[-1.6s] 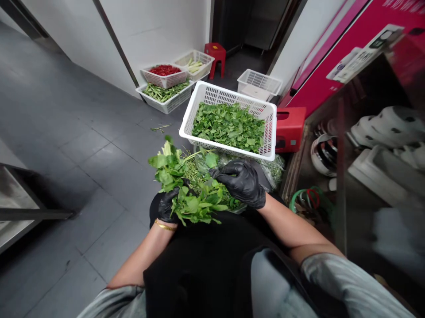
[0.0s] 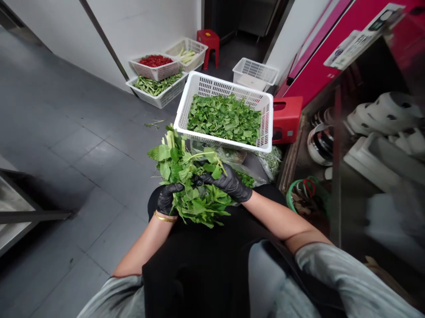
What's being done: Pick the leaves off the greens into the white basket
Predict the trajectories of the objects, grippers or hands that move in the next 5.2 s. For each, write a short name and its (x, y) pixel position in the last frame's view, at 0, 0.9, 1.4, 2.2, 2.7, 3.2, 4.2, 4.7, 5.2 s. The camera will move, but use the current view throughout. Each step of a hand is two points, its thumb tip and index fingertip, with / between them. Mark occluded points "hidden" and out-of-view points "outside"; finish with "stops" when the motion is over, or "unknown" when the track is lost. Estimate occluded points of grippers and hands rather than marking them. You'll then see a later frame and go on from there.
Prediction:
bunch of leafy greens: (187, 179) (188, 176) (170, 177) (172, 174) (170, 166) (170, 164) (191, 171) (186, 173) (179, 167)
left hand: (182, 188)/(187, 179) (183, 186)/(186, 178) (165, 174)/(168, 177) (173, 178)/(175, 174) (169, 170)/(170, 168) (171, 172)/(169, 171) (196, 176)/(187, 165) (191, 179)/(184, 171) (181, 179)/(178, 177)

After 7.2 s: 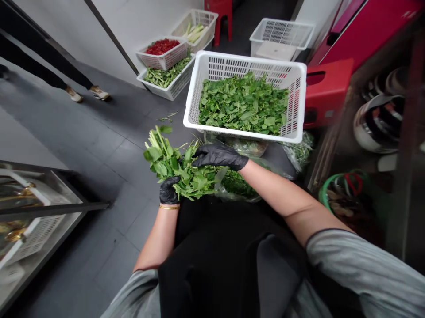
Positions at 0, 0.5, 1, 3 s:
bunch of leafy greens: (177, 168) (179, 172) (190, 165) (176, 163)
left hand: (178, 176)/(174, 162) (179, 180)/(179, 169) (187, 179)/(186, 170) (172, 166)/(172, 162)
right hand: (193, 165)/(196, 160) (192, 150)/(198, 156) (205, 145)/(217, 150) (231, 119)/(231, 121)

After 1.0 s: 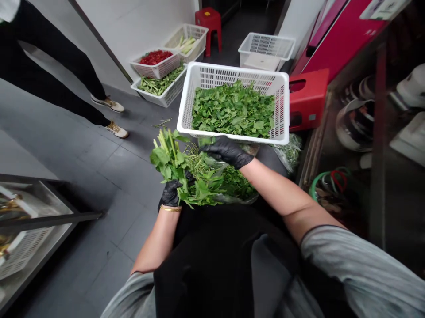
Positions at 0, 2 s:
bunch of leafy greens: (183, 169) (170, 168)
left hand: (181, 183)/(180, 174) (166, 171)/(165, 167)
right hand: (196, 149)/(209, 154) (220, 125)/(221, 126)

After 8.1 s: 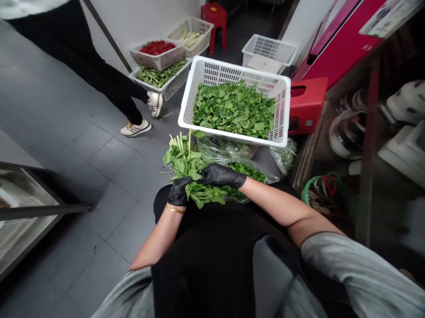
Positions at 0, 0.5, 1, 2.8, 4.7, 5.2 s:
bunch of leafy greens: (191, 170) (166, 165) (152, 165) (179, 156) hidden hidden
right hand: (197, 185)/(201, 184) (229, 105)/(229, 105) (236, 101)/(228, 99) (256, 97)/(260, 98) unknown

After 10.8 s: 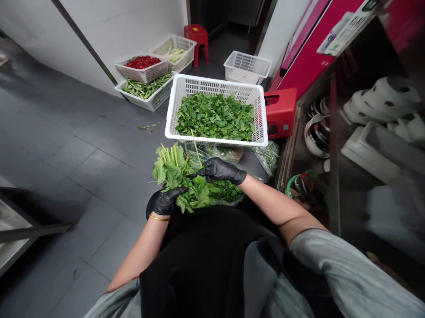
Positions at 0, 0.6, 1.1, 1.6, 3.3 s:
bunch of leafy greens: (181, 178) (169, 172) (164, 171) (163, 175) (166, 166)
left hand: (186, 188)/(184, 176) (164, 171)/(166, 170) (165, 174)/(167, 168) (168, 177)/(167, 171) (182, 176)/(171, 164)
right hand: (193, 177)/(203, 180) (197, 149)/(199, 157) (186, 140)/(185, 141) (172, 161)/(177, 159) (179, 156)/(181, 156)

